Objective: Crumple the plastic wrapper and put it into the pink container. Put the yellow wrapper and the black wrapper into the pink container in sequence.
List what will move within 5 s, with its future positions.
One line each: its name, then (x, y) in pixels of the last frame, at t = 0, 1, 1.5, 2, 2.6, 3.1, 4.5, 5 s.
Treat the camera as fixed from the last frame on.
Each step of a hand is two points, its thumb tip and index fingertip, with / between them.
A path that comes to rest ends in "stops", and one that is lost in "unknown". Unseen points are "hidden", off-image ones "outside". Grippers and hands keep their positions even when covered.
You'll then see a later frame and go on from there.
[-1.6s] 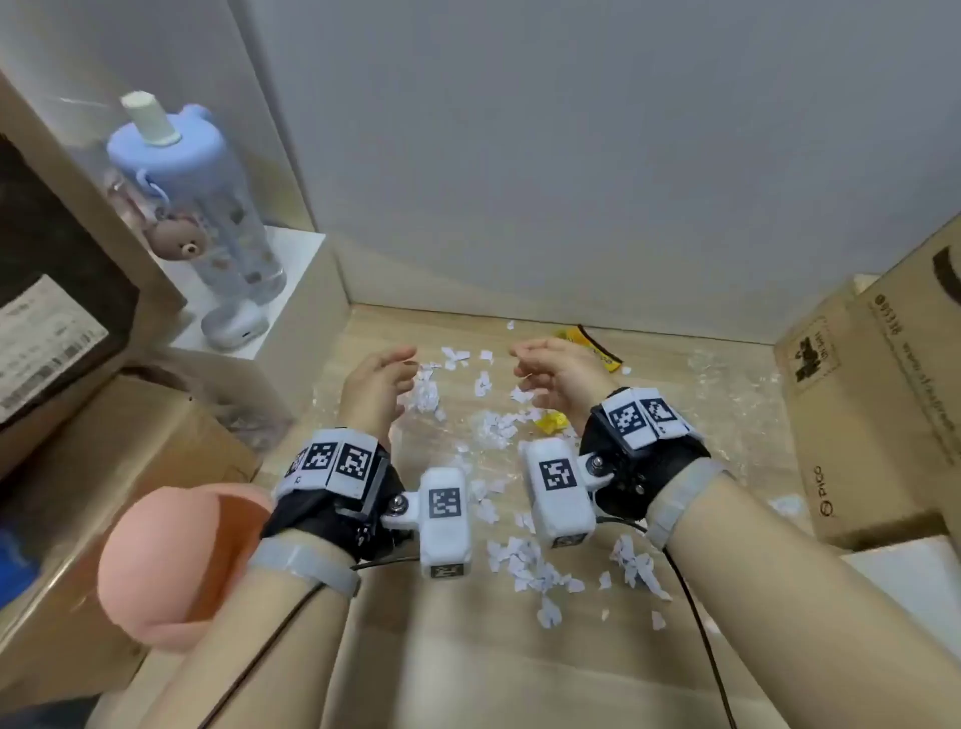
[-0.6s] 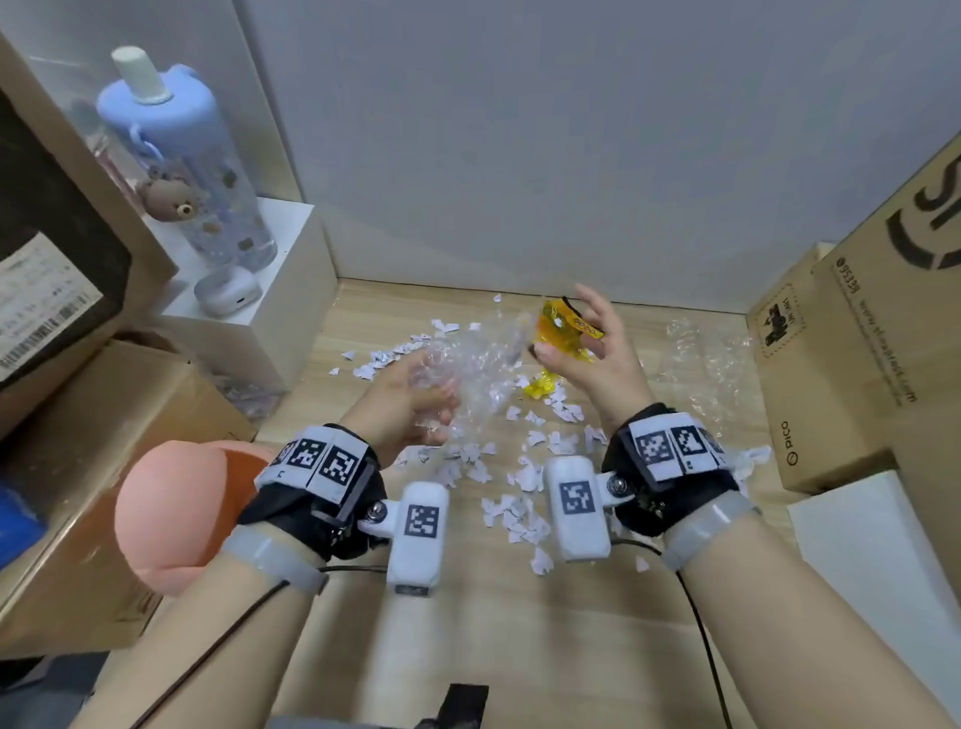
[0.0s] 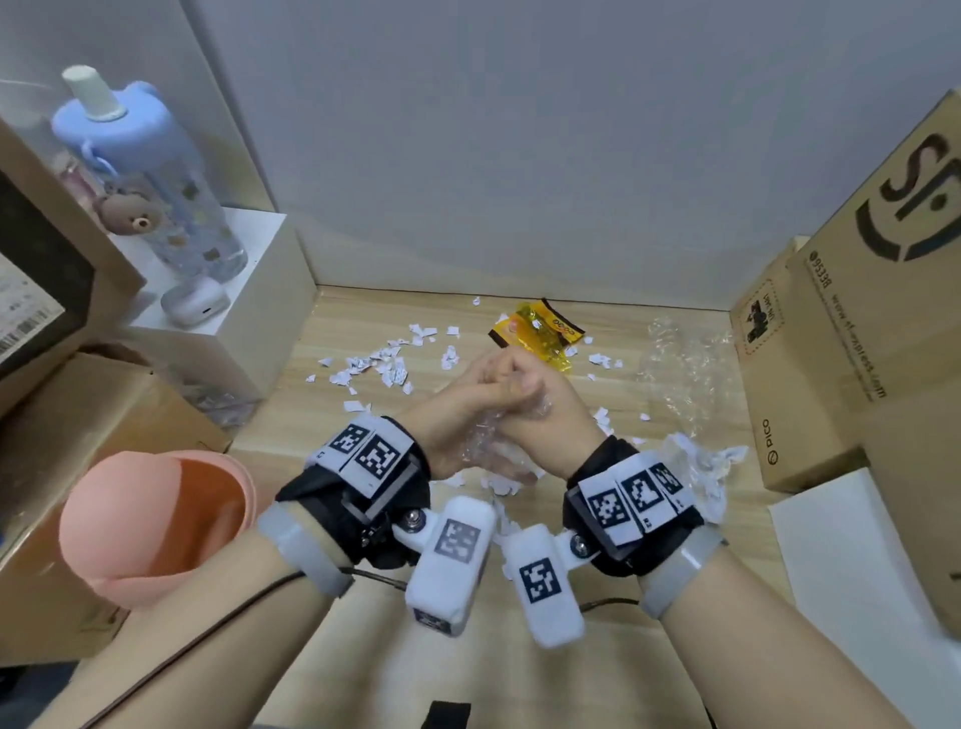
pink swing-lid container: (158, 523) (158, 523) (158, 523) (198, 528) (262, 441) (303, 417) (322, 410) (323, 410)
clear plastic wrapper: (493, 431) (486, 420) (400, 392) (308, 428) (304, 417) (301, 409) hidden hidden
yellow wrapper: (538, 335) (538, 335) (538, 335) (538, 335) (538, 335) (538, 335) (320, 384) (310, 388)
left hand: (554, 393)/(539, 364) (474, 333)/(511, 361) (352, 315)/(440, 348) (181, 476)/(155, 442) (259, 387)/(233, 358) (292, 363)/(269, 341) (310, 348)/(286, 327) (309, 349)/(292, 333)
right hand: (493, 410)/(504, 393) (475, 435)/(466, 363) (412, 379)/(381, 358) (298, 425)/(293, 391) (274, 445)/(285, 444) (376, 374)/(375, 379) (335, 392)/(336, 409) (321, 385)/(327, 394)

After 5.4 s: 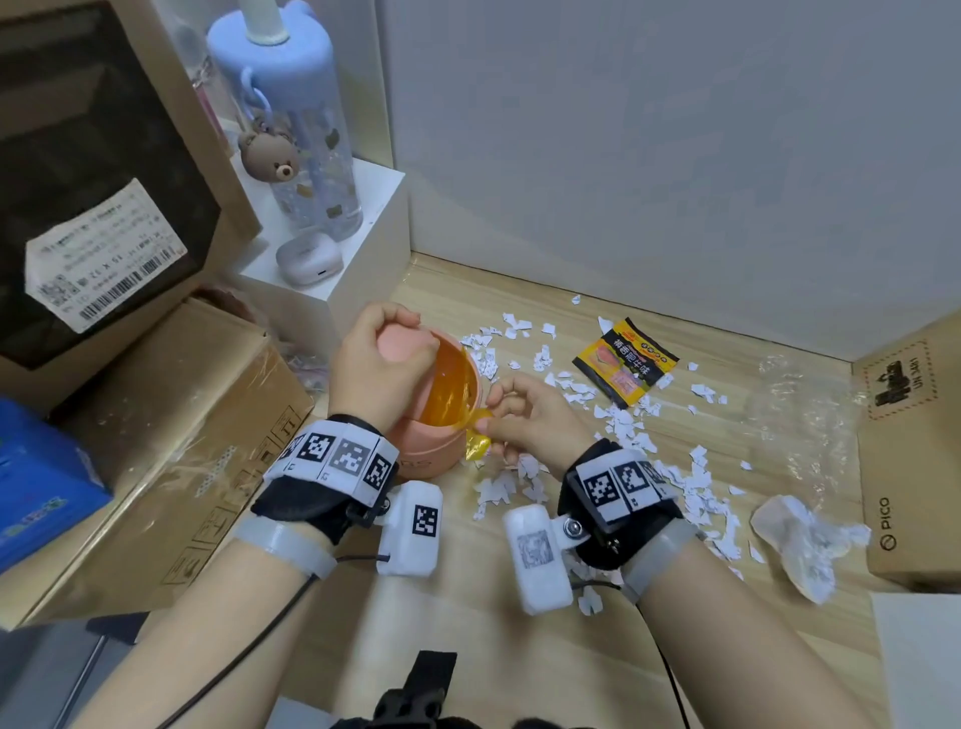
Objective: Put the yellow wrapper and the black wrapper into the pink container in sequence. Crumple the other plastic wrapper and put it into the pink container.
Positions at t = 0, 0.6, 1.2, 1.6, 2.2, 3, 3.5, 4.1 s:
pink swing-lid container: (432, 403) (432, 390) (445, 388) (448, 386) (439, 402) (442, 418) (447, 422) (490, 430)
clear plastic wrapper: (800, 421) (800, 421) (800, 421) (800, 421) (800, 421) (800, 421) (806, 426) (565, 249)
yellow wrapper: (451, 397) (451, 372) (461, 375) (461, 375) hidden hidden hidden hidden
black and yellow wrapper: (625, 362) (625, 362) (627, 352) (605, 346) (473, 389) (455, 404) stops
left hand: (434, 338)/(422, 323) (433, 339)/(426, 322) (436, 325)/(426, 316) (436, 320)/(427, 312) (446, 350)/(440, 340) (437, 344)/(428, 333) (440, 346)/(433, 339) (631, 371)/(547, 177)
right hand: (474, 422)/(491, 405) (402, 420)/(435, 453) (600, 388)/(624, 359) (613, 358)/(610, 369) (409, 465)/(463, 462) (495, 410)/(493, 411) (733, 488)/(746, 480) (668, 381)/(644, 350)

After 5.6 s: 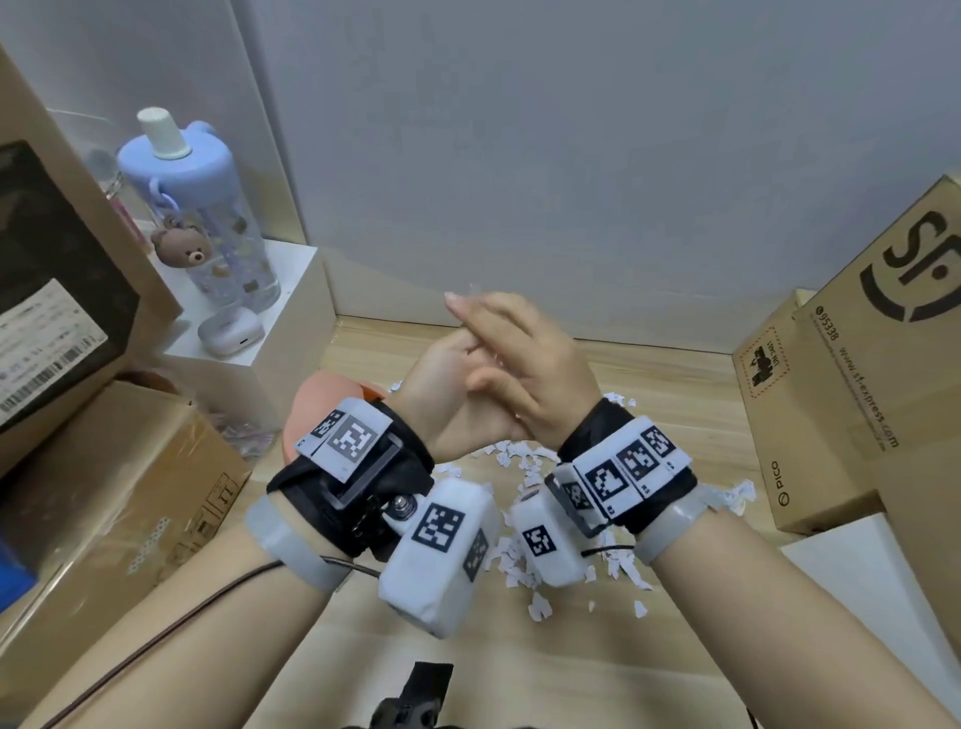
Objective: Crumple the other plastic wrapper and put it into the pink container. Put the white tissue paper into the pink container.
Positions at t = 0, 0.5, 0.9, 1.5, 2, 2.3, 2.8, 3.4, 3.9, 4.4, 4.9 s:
pink swing-lid container: (323, 406) (323, 406) (339, 446) (339, 439) (358, 448) (362, 451) (360, 451) (354, 451) (354, 452) (350, 454) (303, 466)
white tissue paper: (731, 498) (731, 498) (731, 498) (731, 498) (731, 498) (700, 497) (560, 388) (371, 453) (380, 440) (370, 462) (339, 464)
left hand: (495, 305)/(554, 333) (317, 316)/(329, 301) (339, 410)/(337, 357) (345, 415)/(346, 369) (363, 412)/(344, 373) (370, 410)/(342, 373) (368, 409)/(343, 373) (360, 408)/(340, 374) (358, 412)/(340, 374) (359, 413)/(341, 378) (304, 436)/(279, 397)
right hand: (468, 351)/(454, 286) (461, 320)/(467, 370) (383, 417)/(391, 376) (342, 460)/(364, 489) (576, 430)/(567, 403) (668, 512)/(690, 477) (555, 410)/(565, 378) (374, 472)/(383, 442) (373, 439)/(407, 407) (363, 479)/(364, 468) (271, 547)/(325, 521)

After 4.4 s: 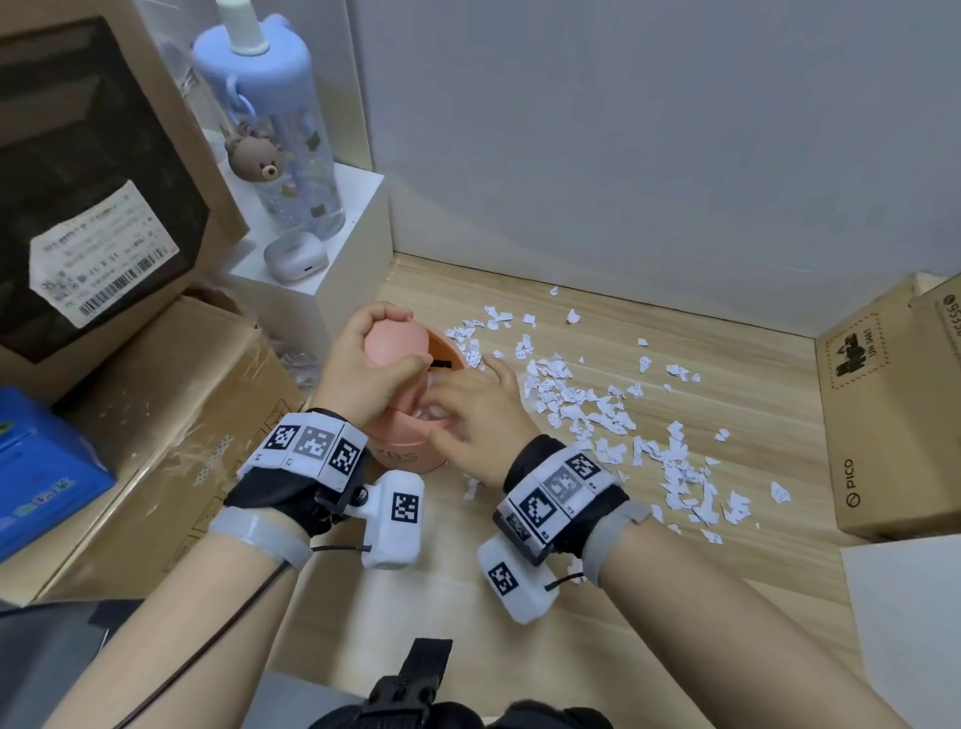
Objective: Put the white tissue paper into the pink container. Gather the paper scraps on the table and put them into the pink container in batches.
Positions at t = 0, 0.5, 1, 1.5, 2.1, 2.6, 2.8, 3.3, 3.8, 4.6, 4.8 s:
pink swing-lid container: (408, 397) (362, 403) (341, 393) stops
white tissue paper: (431, 407) (399, 405) (369, 404) stops
white paper scraps: (601, 418) (601, 418) (601, 418) (593, 433) (605, 436) (583, 438) (578, 430) (575, 417) (569, 428) (579, 495) (578, 496)
left hand: (424, 357)/(408, 318) (369, 373)/(347, 330) (360, 339)/(344, 294) (488, 411)/(464, 381) (462, 353)/(433, 322) (569, 380)/(562, 347) (490, 321)/(472, 293) (551, 303)/(548, 285) (562, 323)/(561, 314) (499, 399)/(501, 377) (536, 452)/(519, 417)
right hand: (424, 424)/(424, 412) (330, 479)/(379, 459) (462, 392)/(465, 374) (737, 482)/(781, 465) (691, 399)/(726, 378) (580, 395)/(584, 362) (632, 358)/(656, 333) (578, 325)/(568, 316) (566, 337)/(558, 317) (666, 464)/(670, 439) (647, 492)/(671, 463)

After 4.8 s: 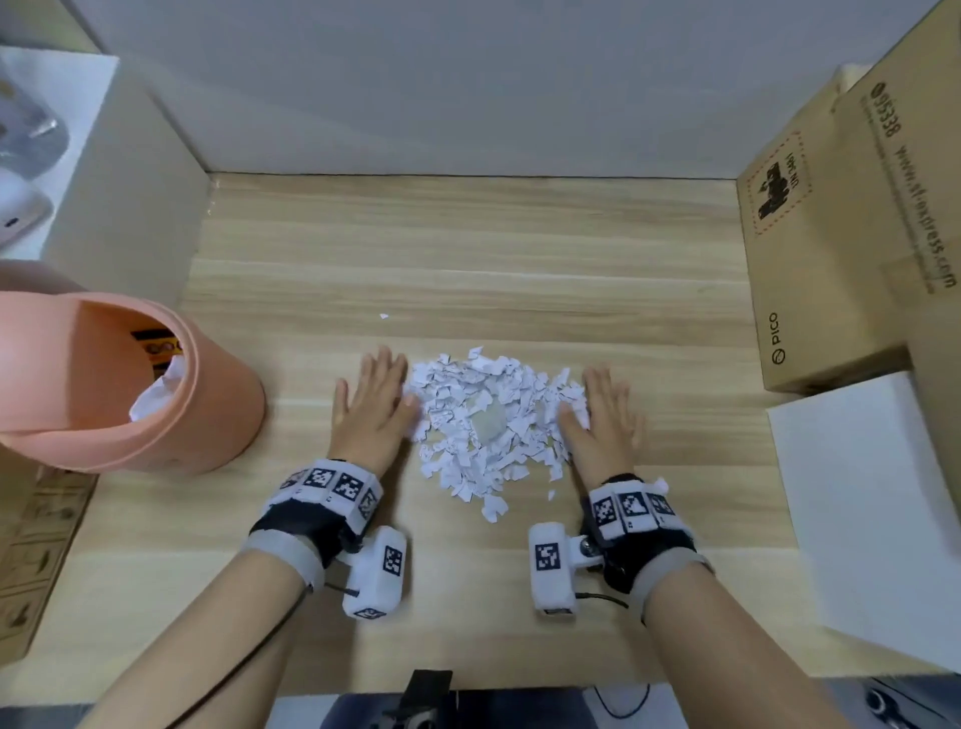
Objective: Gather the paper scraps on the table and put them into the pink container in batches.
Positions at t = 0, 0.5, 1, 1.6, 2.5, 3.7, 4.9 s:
pink swing-lid container: (120, 383) (120, 383) (120, 383) (147, 385) (259, 377) (330, 366) (315, 360)
white paper scraps: (490, 421) (481, 427) (473, 429) (466, 396) (466, 396) (414, 477) (416, 476)
left hand: (417, 391)/(402, 350) (387, 324)/(379, 300) (457, 387)/(459, 349) (32, 324)/outside (228, 338)/(156, 282) (300, 316)/(235, 266) (290, 322)/(234, 269)
right hand: (557, 402)/(582, 363) (623, 435)/(653, 408) (484, 397)/(510, 356) (221, 398)/(187, 360) (245, 405)/(240, 402) (378, 344)/(366, 326) (335, 453)/(364, 416)

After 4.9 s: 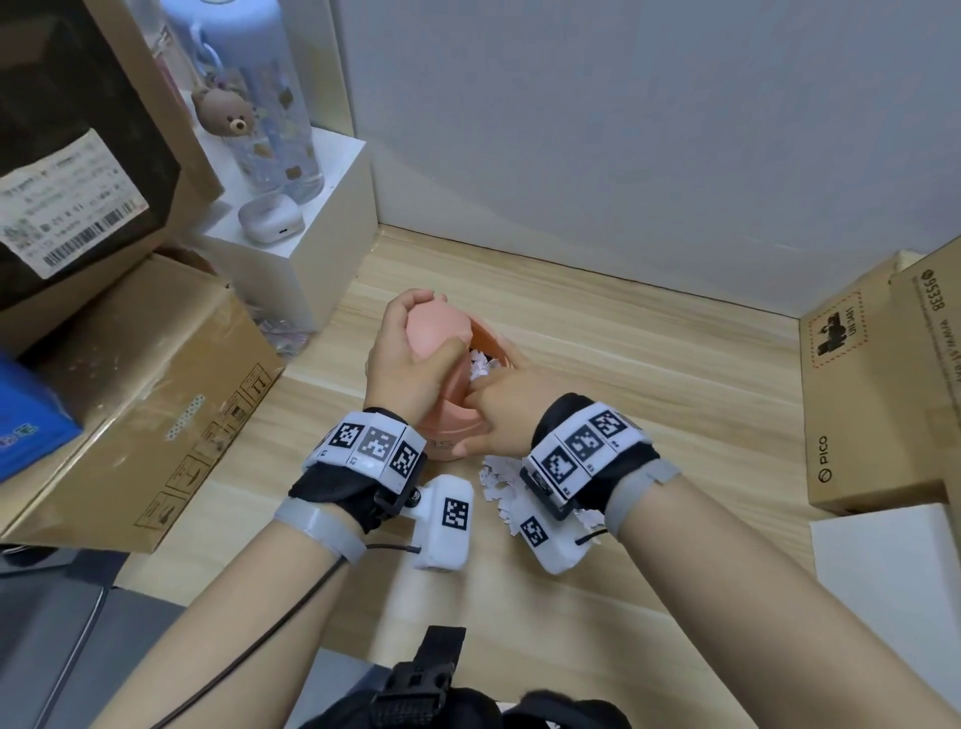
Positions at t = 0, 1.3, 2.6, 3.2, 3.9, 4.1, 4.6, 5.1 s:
white paper scraps: (506, 484) (538, 470) (497, 465) (537, 474) (496, 479) (502, 487) (511, 344) (471, 372)
left hand: (469, 337)/(438, 293) (462, 338)/(431, 295) (465, 337)/(436, 291) (448, 335)/(413, 293) stops
right hand: (453, 446)/(472, 427) (553, 473)/(545, 463) (452, 445)/(488, 428) (560, 565)/(592, 432) (498, 508)/(486, 465) (522, 486)/(507, 483) (494, 353)/(493, 348) (461, 391)/(455, 367)

